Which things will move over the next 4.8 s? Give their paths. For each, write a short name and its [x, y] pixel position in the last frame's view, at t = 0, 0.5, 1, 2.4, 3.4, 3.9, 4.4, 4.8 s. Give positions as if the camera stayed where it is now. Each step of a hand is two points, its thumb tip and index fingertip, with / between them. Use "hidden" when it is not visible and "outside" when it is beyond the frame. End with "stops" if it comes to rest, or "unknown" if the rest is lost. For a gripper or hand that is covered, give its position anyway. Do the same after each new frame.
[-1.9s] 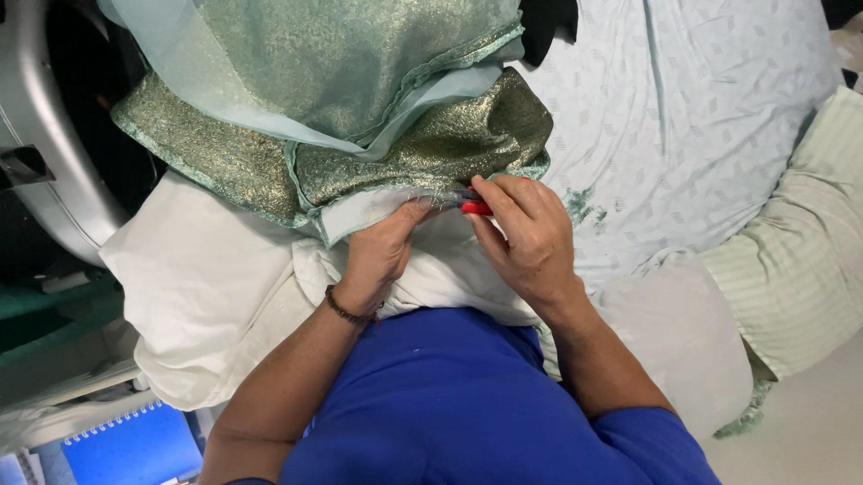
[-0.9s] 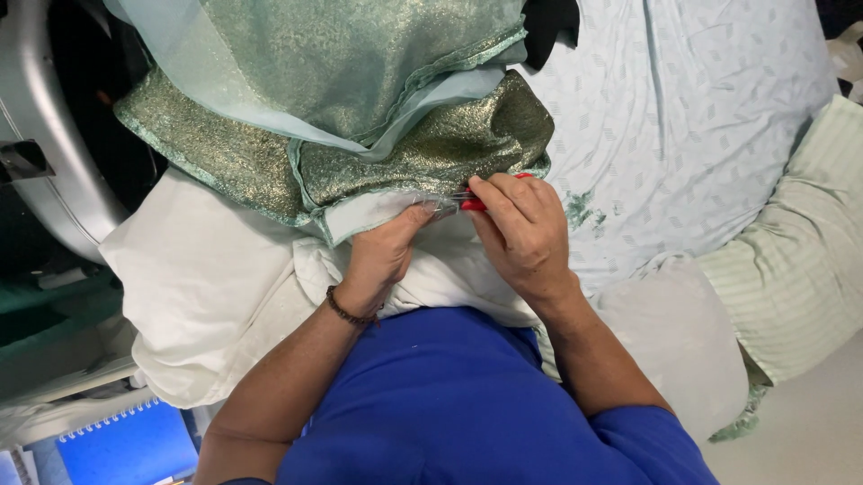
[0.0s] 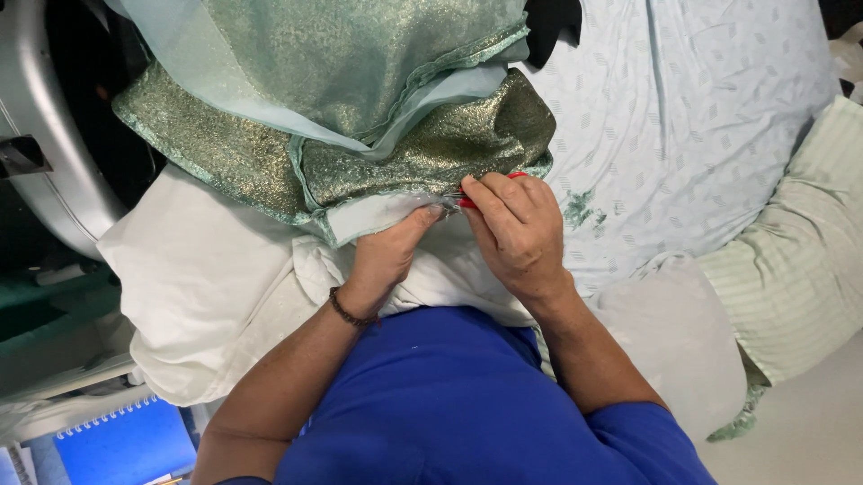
left hand: [445, 212]/[434, 188] [447, 210]/[434, 183] [439, 209]/[444, 191] [445, 212]/[445, 212] [433, 213]/[442, 194] [437, 210]/[445, 208] stops

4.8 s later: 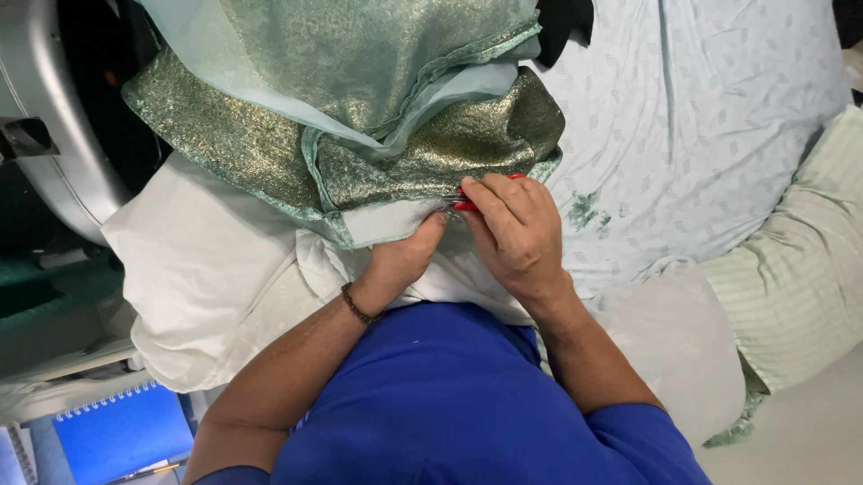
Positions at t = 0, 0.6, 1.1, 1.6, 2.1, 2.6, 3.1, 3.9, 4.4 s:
green and gold shimmery garment: [369, 117] [371, 119] [373, 119] [373, 120] [373, 121] [373, 120] [373, 121] [381, 103] [366, 118]
red thread snips: [467, 203] [461, 204] [462, 205] [460, 206] [459, 205] [454, 206] [479, 239] [639, 224] [502, 226]
left hand: [452, 212]/[448, 201] [437, 216]/[441, 205] [447, 226]/[443, 212] [434, 225]/[440, 211] [436, 221]/[439, 207] [429, 229]/[439, 209] [444, 214]/[454, 196] [424, 191]/[427, 176] [383, 200]/[392, 186]
right hand: [461, 202]/[466, 180] [457, 202]/[459, 184] [458, 202]/[461, 183] [452, 204]/[457, 183] [454, 204]/[456, 181] [447, 206]/[449, 180] [445, 225]/[442, 211] [632, 229]/[634, 223] [471, 216]/[470, 178]

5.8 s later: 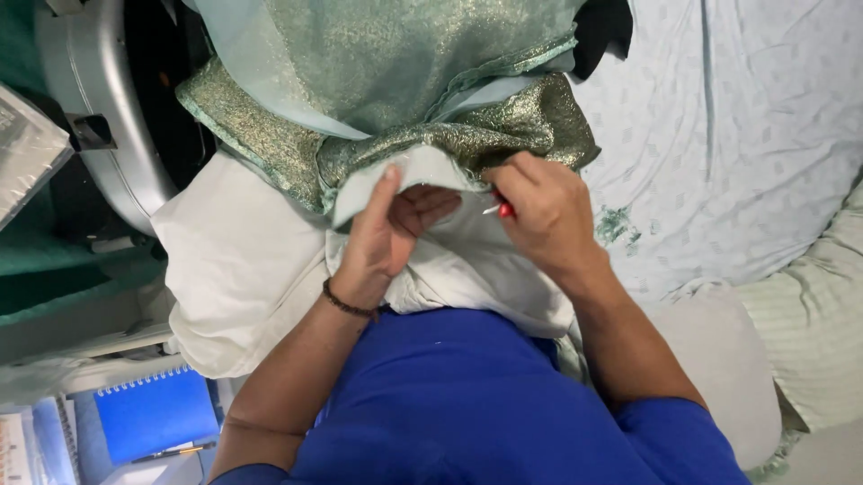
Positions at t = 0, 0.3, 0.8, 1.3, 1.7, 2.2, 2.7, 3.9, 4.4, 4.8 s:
red thread snips: [506, 210] [483, 234] [534, 238] [522, 204] [511, 201] [514, 201] [496, 236] [536, 196] [508, 200] [500, 198]
left hand: [388, 170]/[429, 182] [423, 178]/[442, 189] [395, 167]/[421, 175] [392, 161]/[417, 159] [394, 150]/[434, 151] [432, 196]/[435, 191] [437, 183]/[460, 190] [461, 203]/[460, 200] [463, 213]/[444, 239] [471, 213]/[471, 200]
right hand: [490, 185]/[490, 182] [467, 234]/[475, 200] [504, 221]/[503, 209] [499, 224]/[506, 175] [507, 207]/[514, 174] [514, 207]/[518, 176] [473, 203]/[457, 195] [520, 206]/[520, 165] [506, 204]/[508, 175] [502, 198]/[501, 176]

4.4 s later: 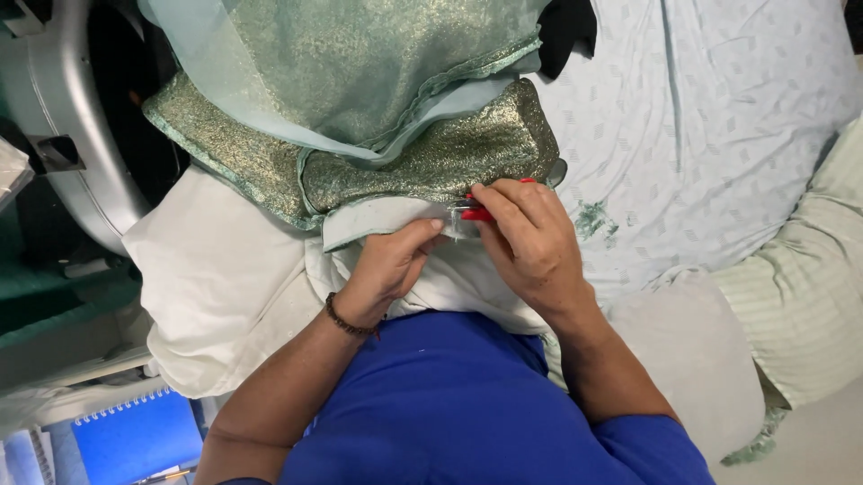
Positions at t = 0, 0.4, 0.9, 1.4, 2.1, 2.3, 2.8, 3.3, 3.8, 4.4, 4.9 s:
red thread snips: [479, 210] [471, 209] [465, 206] [475, 206] [466, 204] [467, 203] [496, 204] [512, 225] [593, 216] [493, 246] [516, 237]
left hand: [439, 223]/[420, 251] [448, 222]/[446, 210] [446, 221]/[443, 215] [447, 218]/[445, 197] [450, 216]/[448, 194] [446, 217]/[443, 204] [441, 211]/[436, 209] [440, 214]/[432, 216] [437, 211]/[438, 188] [427, 194]/[445, 186] [401, 190]/[429, 178]
right hand: [478, 214]/[476, 186] [473, 209]/[470, 187] [467, 204]/[464, 189] [476, 205]/[476, 188] [464, 202]/[462, 187] [471, 202]/[463, 185] [492, 209]/[490, 177] [478, 204]/[482, 203] [572, 218]/[581, 193] [483, 220]/[485, 213] [466, 237]/[496, 177]

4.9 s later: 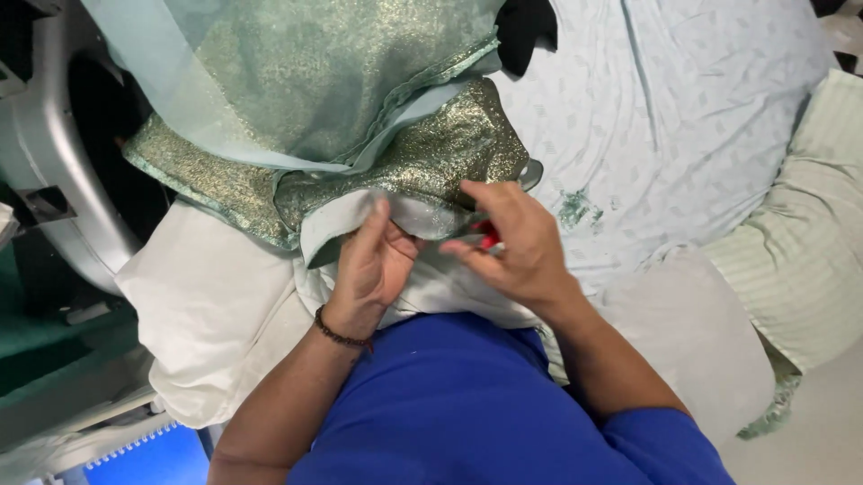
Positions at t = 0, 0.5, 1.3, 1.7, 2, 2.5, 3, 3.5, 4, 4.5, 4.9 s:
red thread snips: [488, 236] [515, 206] [470, 217] [462, 216] [459, 214] [459, 215] [456, 214] [454, 215] [454, 215] [454, 213] [447, 214]
left hand: [377, 201]/[404, 187] [405, 197]/[414, 187] [394, 194]/[398, 180] [396, 199]/[395, 185] [400, 198]/[397, 185] [397, 204]/[394, 188] [400, 203]/[398, 186] [398, 202]/[394, 186] [400, 204]/[392, 188] [405, 201]/[398, 185] [409, 203]/[402, 187]
right hand: [440, 241]/[462, 179] [483, 216]/[489, 176] [462, 220]/[465, 191] [455, 216]/[459, 191] [451, 215]/[455, 193] [451, 213]/[458, 193] [450, 213]/[452, 194] [446, 217]/[452, 193] [446, 214]/[449, 191] [447, 212]/[450, 191] [442, 212]/[442, 193]

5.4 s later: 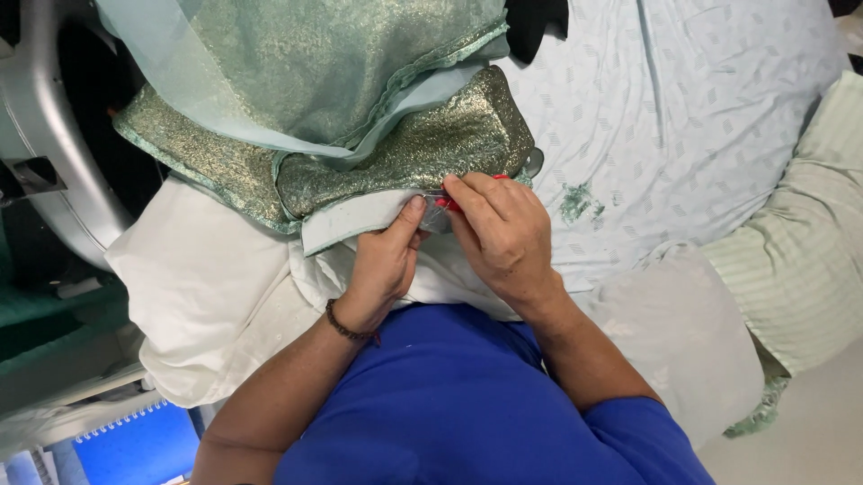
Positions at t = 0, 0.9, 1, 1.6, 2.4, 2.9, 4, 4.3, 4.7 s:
red thread snips: [449, 201] [504, 197] [508, 216] [595, 192] [506, 205] [592, 185] [531, 224] [527, 209] [539, 213]
left hand: [420, 197]/[414, 181] [410, 184]/[410, 169] [411, 184]/[416, 177] [388, 166]/[417, 169] [394, 183]/[412, 171] [382, 172]/[402, 156] [406, 179]/[428, 166] [426, 195]/[440, 222] [427, 191]/[455, 218]
right hand: [449, 203]/[448, 179] [498, 199]/[498, 156] [468, 212]/[482, 175] [558, 179]/[564, 176] [471, 192]/[473, 191] [586, 184]/[591, 180] [495, 219]/[497, 200] [480, 214]/[502, 195] [508, 202]/[508, 199]

